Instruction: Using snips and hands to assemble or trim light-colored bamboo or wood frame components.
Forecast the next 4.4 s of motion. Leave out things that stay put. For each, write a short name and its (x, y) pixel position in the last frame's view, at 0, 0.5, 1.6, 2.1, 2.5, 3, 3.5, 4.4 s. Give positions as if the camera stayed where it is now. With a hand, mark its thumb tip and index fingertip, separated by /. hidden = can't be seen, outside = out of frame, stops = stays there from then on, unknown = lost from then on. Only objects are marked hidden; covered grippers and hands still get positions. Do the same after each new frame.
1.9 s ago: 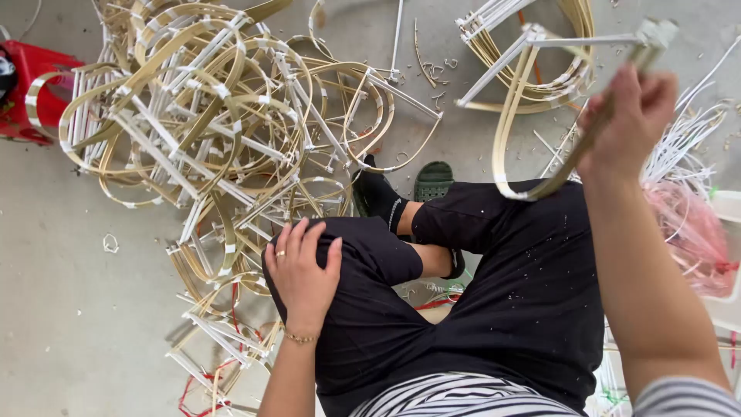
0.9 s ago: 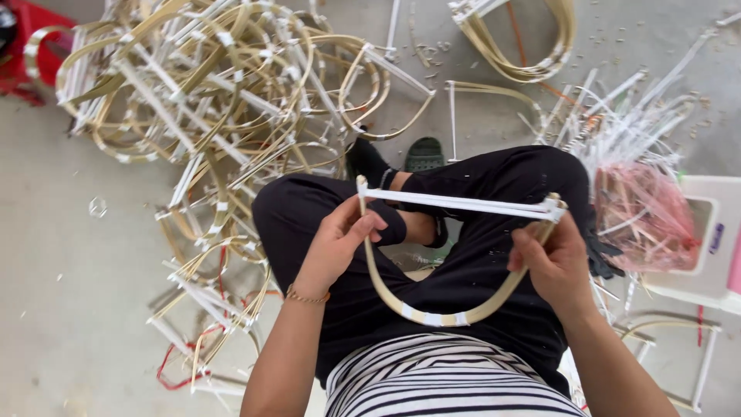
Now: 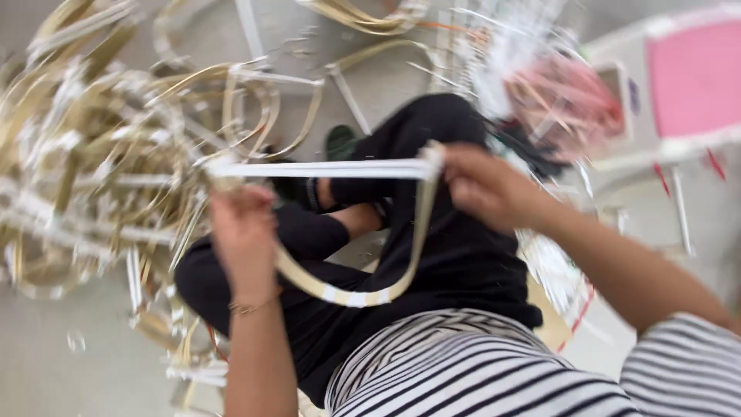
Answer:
bundle of U-shaped bamboo frames with white crossbars: (336, 226) (257, 270) (375, 331) (393, 347) (395, 342) (402, 337) (413, 326) (348, 341)
red-handled snips: hidden (501, 158) (500, 183) (489, 212) (453, 256) (471, 235) (467, 223) (372, 205)
left hand: (249, 194)/(253, 193) (283, 215)/(300, 216) (391, 239)/(393, 199) (392, 242)/(401, 223) (391, 244)/(399, 222) (408, 236)/(419, 219) (420, 222)/(429, 209) (267, 317)/(286, 284)
right hand: (450, 190)/(433, 160) (507, 186)/(528, 168) (518, 223)/(520, 157) (482, 276)/(482, 261) (469, 290)/(467, 273) (494, 278)/(458, 211) (487, 256)/(467, 215) (376, 257)/(362, 233)

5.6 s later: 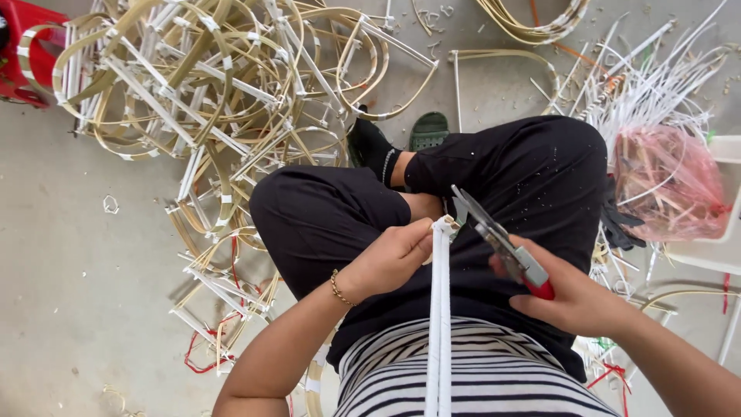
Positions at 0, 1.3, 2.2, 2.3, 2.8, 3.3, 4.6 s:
bundle of U-shaped bamboo frames with white crossbars: (399, 330) (384, 219) (567, 225) (553, 224) (362, 108) (510, 204) (489, 135)
red-handled snips: (504, 246) (611, 221) (594, 196) (593, 196) hidden hidden hidden
dark gray cloth: (622, 222) hidden hidden hidden (681, 136) (424, 206) (417, 173)
left hand: (438, 238)/(432, 247) (401, 142)/(422, 151) (496, 248)/(460, 192) (488, 268)/(460, 238) (407, 176)/(417, 150) (434, 227)/(439, 214) (400, 221)/(424, 205)
right hand: (515, 303)/(493, 240) (598, 267)/(573, 227) (571, 210)/(606, 196) (573, 210)/(599, 201) (708, 132)/(702, 117) (426, 201)/(424, 173) (440, 170)/(445, 177)

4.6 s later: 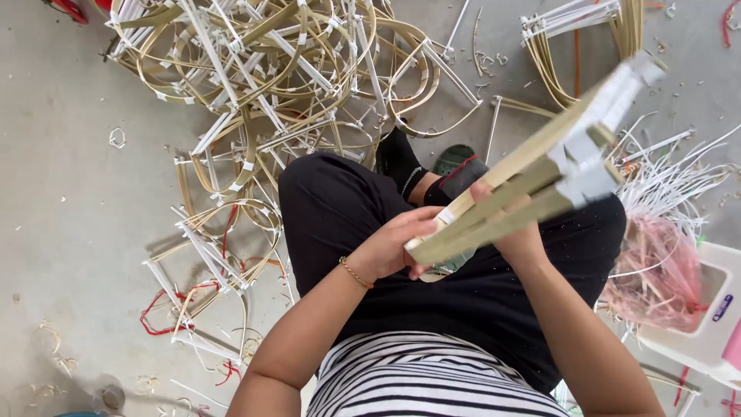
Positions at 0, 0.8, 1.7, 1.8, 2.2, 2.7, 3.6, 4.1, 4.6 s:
bundle of U-shaped bamboo frames with white crossbars: (538, 168) (470, 227) (467, 218) (469, 213) (467, 216) (463, 213) (529, 311) (516, 295) (206, 53)
dark gray cloth: (461, 183) (616, 210) hidden hidden hidden hidden hidden hidden hidden
left hand: (433, 223)/(455, 216) (392, 179)/(400, 153) (457, 237)/(466, 202) (456, 227)/(462, 192) (464, 220)/(447, 207) (464, 209)/(441, 203) (529, 325)/(530, 286) (515, 299)/(515, 267) (218, 166)/(153, 125)
right hand: (478, 188)/(478, 197) (608, 198)/(607, 177) (488, 236)/(494, 194) (486, 231)/(492, 189) (494, 216)/(497, 192) (506, 208)/(508, 188) (541, 307)/(545, 274) (545, 284)/(549, 269) (596, 223)/(610, 199)

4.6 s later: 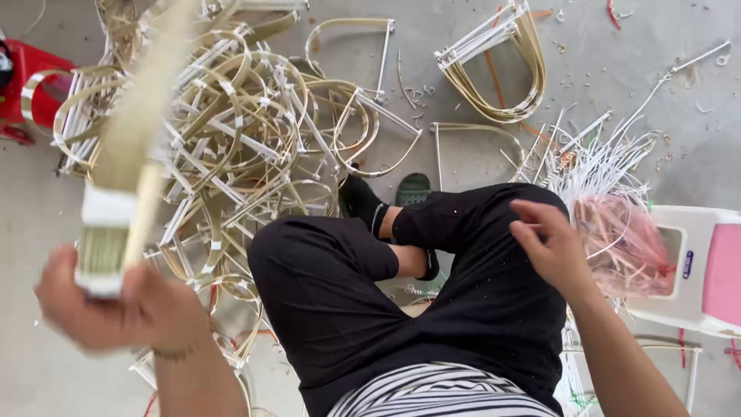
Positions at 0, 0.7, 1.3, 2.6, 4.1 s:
bundle of U-shaped bamboo frames with white crossbars: (133, 162) (134, 136) stops
bundle of U-shaped bamboo frames with white crossbars: hidden (484, 60) (459, 69) (405, 251) (330, 303)
left hand: (134, 277)/(74, 252) (406, 228)/(399, 209) (412, 223)/(405, 209) (313, 206)/(300, 181) (334, 221)/(350, 204)
right hand: (522, 223)/(527, 198) (440, 153)/(440, 143) (456, 104)/(460, 93) (471, 265)/(472, 216) (454, 347)/(438, 312)

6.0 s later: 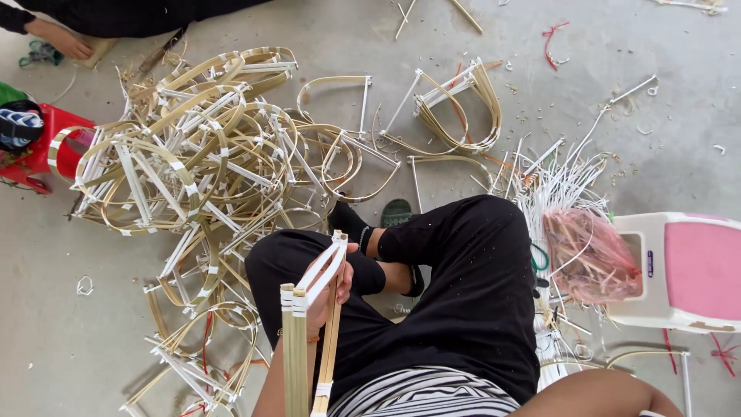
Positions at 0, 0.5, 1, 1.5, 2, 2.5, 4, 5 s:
bundle of U-shaped bamboo frames with white crossbars: (313, 324) (316, 329) (319, 332) (334, 331) (378, 312) (374, 302) (393, 295) (303, 293)
dark gray cloth: hidden hidden hidden hidden hidden hidden (522, 283) (547, 288)
left hand: (338, 259)/(355, 248) (339, 259)/(356, 249) (342, 260)/(358, 252) (352, 264)/(359, 245) (355, 242)/(360, 218) (415, 297)/(427, 278) (403, 263)/(414, 241) (344, 266)/(355, 267)

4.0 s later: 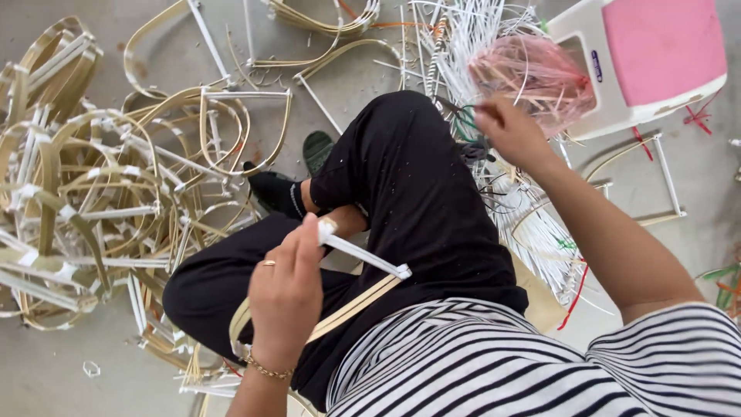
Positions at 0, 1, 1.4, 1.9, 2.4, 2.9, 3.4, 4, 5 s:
bundle of U-shaped bamboo frames with white crossbars: (318, 295) (236, 326) (223, 347) (300, 363) (352, 375) (371, 378) (391, 360) (322, 320) (205, 255)
red-handled snips: hidden (461, 206) (506, 184) (473, 181) (467, 205) (417, 246) (420, 233) (499, 139) hidden
dark gray cloth: (477, 141) (508, 123) (508, 123) (508, 123) (508, 123) (508, 123) (508, 123) (508, 123) (519, 61)
left hand: (315, 244)/(310, 216) (268, 259)/(283, 247) (287, 259)/(289, 236) (342, 243)/(356, 218) (351, 260)/(356, 228) (355, 265)/(365, 243) (370, 250)/(379, 233) (273, 259)/(266, 237) (268, 261)/(264, 227)
right hand: (474, 123)/(474, 116) (475, 223)/(476, 210) (538, 181)/(528, 165) (480, 220)/(480, 148) (483, 268)/(454, 238) (451, 289)/(403, 228) (439, 267)/(415, 227) (505, 179)/(507, 150) (523, 58)/(508, 66)

